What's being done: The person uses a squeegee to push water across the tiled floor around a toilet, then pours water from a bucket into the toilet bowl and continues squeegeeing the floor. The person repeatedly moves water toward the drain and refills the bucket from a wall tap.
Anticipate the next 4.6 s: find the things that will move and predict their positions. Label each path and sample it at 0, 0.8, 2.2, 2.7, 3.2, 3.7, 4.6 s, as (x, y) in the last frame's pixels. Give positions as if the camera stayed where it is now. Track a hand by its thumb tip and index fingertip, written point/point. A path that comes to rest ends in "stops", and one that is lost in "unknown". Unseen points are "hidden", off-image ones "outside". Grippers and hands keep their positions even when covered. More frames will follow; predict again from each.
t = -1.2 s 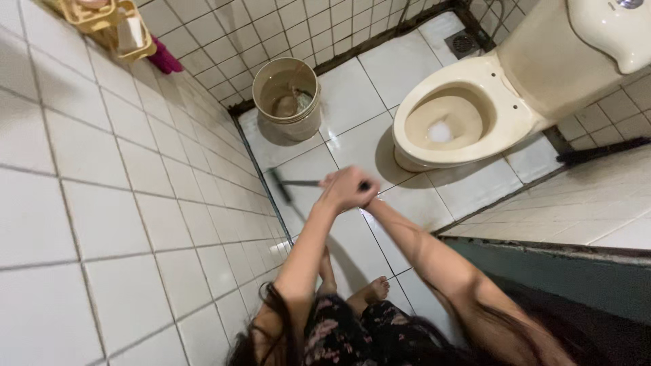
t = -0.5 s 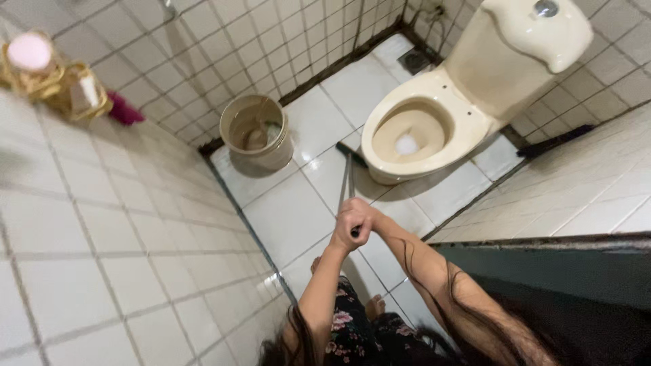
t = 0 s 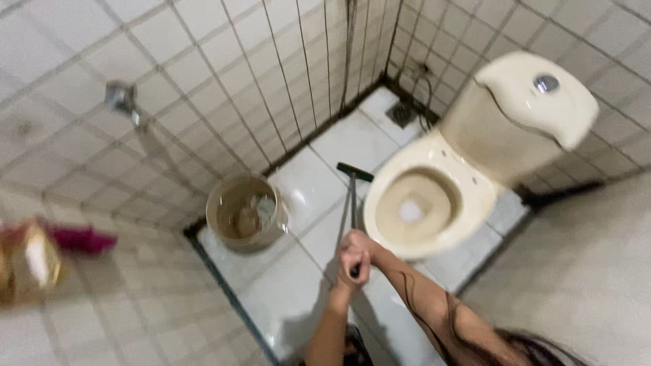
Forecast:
long-handled floor squeegee: (353, 198) (359, 110) (371, 122) (373, 120) (332, 261) (440, 338) (502, 228)
left hand: (367, 252)/(362, 265) (360, 133)/(357, 139) (366, 156)/(363, 169) (375, 147)/(370, 155) (413, 228)/(400, 242) outside (520, 278)/(504, 288)
right hand: (344, 255)/(347, 251) (348, 154)/(350, 152) (346, 167)/(352, 172) (352, 169)/(351, 165) (347, 234)/(353, 237) (422, 339)/(429, 355) (464, 256)/(473, 271)

